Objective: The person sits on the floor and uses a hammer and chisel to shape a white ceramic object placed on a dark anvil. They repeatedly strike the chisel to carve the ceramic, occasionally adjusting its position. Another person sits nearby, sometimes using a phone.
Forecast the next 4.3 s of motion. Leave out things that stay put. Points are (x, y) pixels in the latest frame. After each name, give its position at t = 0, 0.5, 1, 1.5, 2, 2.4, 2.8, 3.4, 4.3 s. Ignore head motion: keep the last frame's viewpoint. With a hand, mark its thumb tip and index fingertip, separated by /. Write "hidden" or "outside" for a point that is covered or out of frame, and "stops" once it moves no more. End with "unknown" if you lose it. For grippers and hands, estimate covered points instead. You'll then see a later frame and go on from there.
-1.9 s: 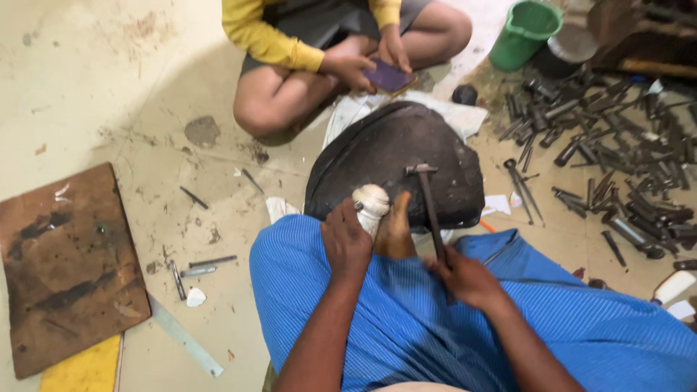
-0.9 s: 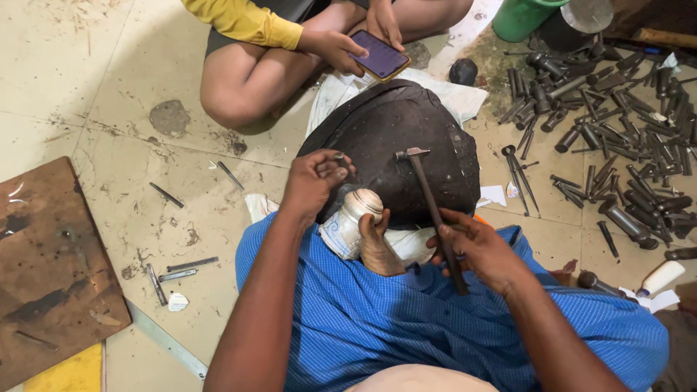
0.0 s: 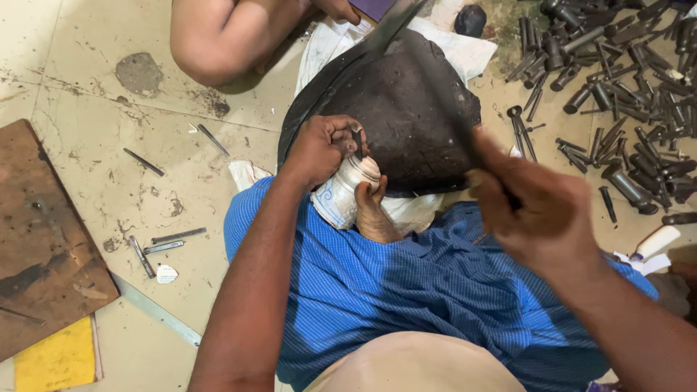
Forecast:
long-handled metal hammer: (441, 93) (430, 124) (421, 149) (431, 158) (485, 153) (427, 169) (477, 161) (463, 169) (497, 134)
small flat steel chisel: (358, 144) (356, 142) (360, 138) (365, 135) (372, 135) (374, 133) (379, 134) (389, 132) (385, 133)
left hand: (355, 147)/(362, 143) (351, 143)/(361, 137) (357, 138)/(365, 129) (359, 139)/(365, 126) (364, 143)/(370, 130) (371, 137)/(378, 122) (372, 141)/(381, 126) (376, 147)/(378, 137) (376, 138)/(381, 127)
right hand: (478, 169)/(473, 133) (462, 191)/(462, 151) (453, 214)/(453, 177) (457, 215)/(455, 183) (478, 209)/(499, 181) (450, 230)/(458, 198) (472, 219)/(487, 191) (456, 228)/(467, 204) (514, 203)/(518, 170)

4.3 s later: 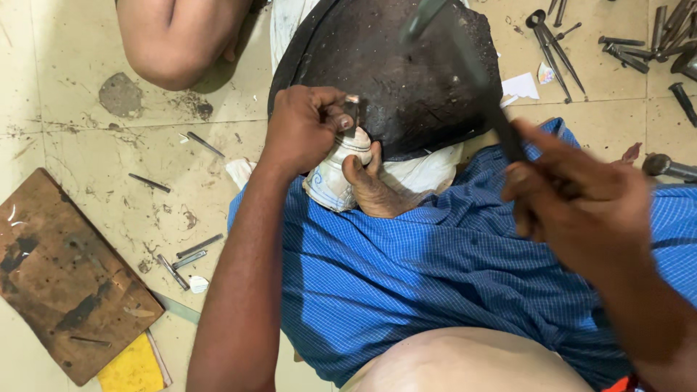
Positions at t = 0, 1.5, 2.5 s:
long-handled metal hammer: (479, 87) (380, 98) (329, 94)
white engraved domed object: (339, 169) (339, 154) (334, 167)
small flat steel chisel: (352, 111) (304, 145) (283, 152)
left hand: (343, 120)/(345, 105) (311, 149)/(298, 140) (290, 157)/(278, 153)
right hand: (513, 173)/(514, 128) (387, 136)/(378, 129) (326, 150)/(341, 126)

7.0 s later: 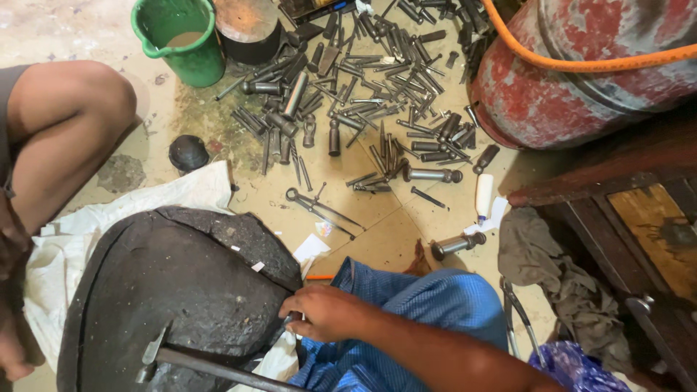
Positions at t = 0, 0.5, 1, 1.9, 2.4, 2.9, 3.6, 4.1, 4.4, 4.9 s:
long-handled metal hammer: (216, 369) (216, 369) (216, 369) (216, 369) (216, 369) (219, 374) outside outside outside outside
round-headed steel chisel: hidden hidden hidden (312, 316) outside outside outside outside outside outside
right hand: (293, 326)/(285, 313) (450, 54)/(453, 49) unknown

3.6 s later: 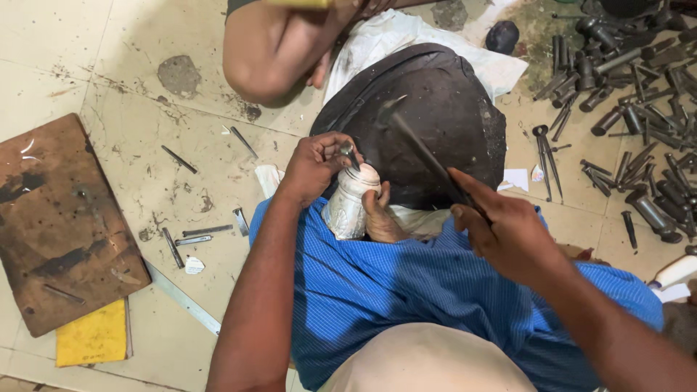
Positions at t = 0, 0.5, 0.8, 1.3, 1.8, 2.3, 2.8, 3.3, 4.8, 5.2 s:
long-handled metal hammer: (430, 161) (417, 138) (414, 152) (473, 144) (432, 156) (404, 176) (475, 174) (420, 177) (365, 134) (372, 122)
white engraved domed object: (350, 201) (350, 201) (350, 201) (350, 201) (350, 201) (350, 201) (350, 201) (350, 201) (345, 182) (339, 181)
round-headed steel chisel: (351, 157) (353, 154) (353, 152) (356, 156) (358, 153) (361, 151) (366, 150) (368, 150) (310, 155) (294, 149)
left hand: (352, 160)/(358, 149) (350, 155)/(357, 145) (349, 156)/(355, 143) (347, 156)/(356, 148) (350, 153)/(358, 142) (354, 151)/(359, 137) (355, 154)/(361, 141) (348, 154)/(364, 138) (317, 157)/(306, 158) (302, 156)/(292, 154)
right hand: (460, 209)/(458, 167) (452, 193)/(445, 140) (458, 200)/(457, 179) (470, 205)/(472, 169) (462, 214)/(465, 184) (458, 218)/(459, 195) (463, 215)/(478, 184) (452, 218)/(465, 186) (366, 168)/(371, 160) (363, 167)/(375, 154)

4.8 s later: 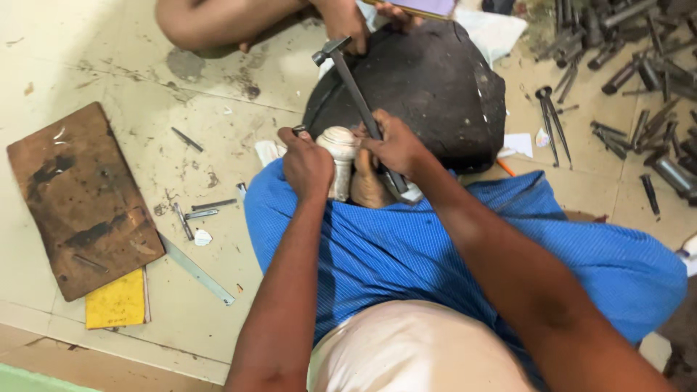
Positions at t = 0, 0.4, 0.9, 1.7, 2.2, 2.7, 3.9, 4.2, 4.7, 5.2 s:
long-handled metal hammer: (363, 109) (365, 98) (419, 126) (448, 36) (530, 18) (504, 26) (400, 114) (399, 117) (447, 110) (444, 110)
round-headed steel chisel: (300, 132) (282, 127) (281, 120) (320, 126) (322, 125) (324, 126) (332, 123) (333, 116) (338, 120) (340, 115)
left hand: (307, 134)/(296, 135) (290, 133)/(281, 132) (287, 129)/(285, 120) (317, 130)/(320, 117) (316, 127)/(322, 115) (320, 128)/(324, 115) (325, 124)/(324, 108) (325, 124)/(324, 107) (331, 126)/(328, 111) (340, 127)/(335, 110)
right hand: (359, 142)/(363, 133) (354, 141)/(366, 126) (420, 181)/(427, 170) (468, 106)/(463, 63) (528, 80)/(514, 90) (447, 94)/(434, 67) (438, 163)/(438, 121) (430, 167)/(428, 125) (446, 163)/(450, 133) (436, 175)/(440, 140)

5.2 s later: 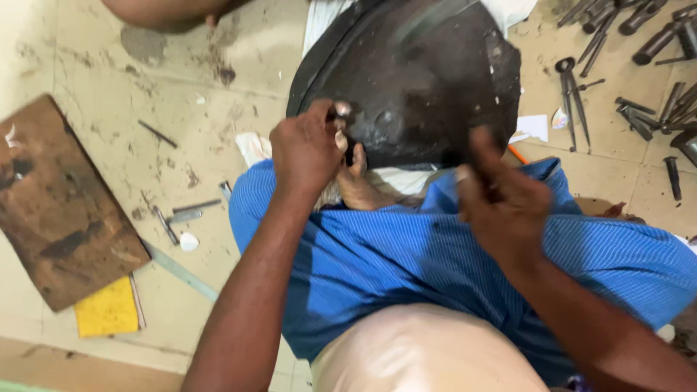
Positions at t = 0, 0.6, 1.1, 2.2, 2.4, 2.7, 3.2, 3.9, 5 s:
long-handled metal hammer: (463, 109) (455, 133) (361, 86) (367, 84) (392, 98) (470, 155) (483, 166) (418, 136) (466, 133)
white engraved domed object: (339, 147) (339, 147) (329, 162) (335, 177) (335, 172) stops
round-headed steel chisel: (341, 112) (285, 102) (293, 150) (292, 137) (288, 134) (277, 123) (319, 120) (330, 130) (340, 123)
left hand: (341, 125)/(335, 106) (296, 117)/(290, 110) (301, 153)/(283, 146) (295, 137)/(285, 137) (292, 137)/(281, 135) (283, 132)/(272, 109) (321, 127)/(324, 112) (326, 126)/(326, 108) (335, 127)/(333, 111)
right hand: (450, 183)/(457, 145) (446, 194)/(454, 162) (356, 126)/(359, 117) (367, 126)/(373, 118) (385, 127)/(388, 120) (458, 191)/(460, 183) (481, 216)/(479, 196) (463, 198)/(460, 143) (456, 199)/(464, 162)

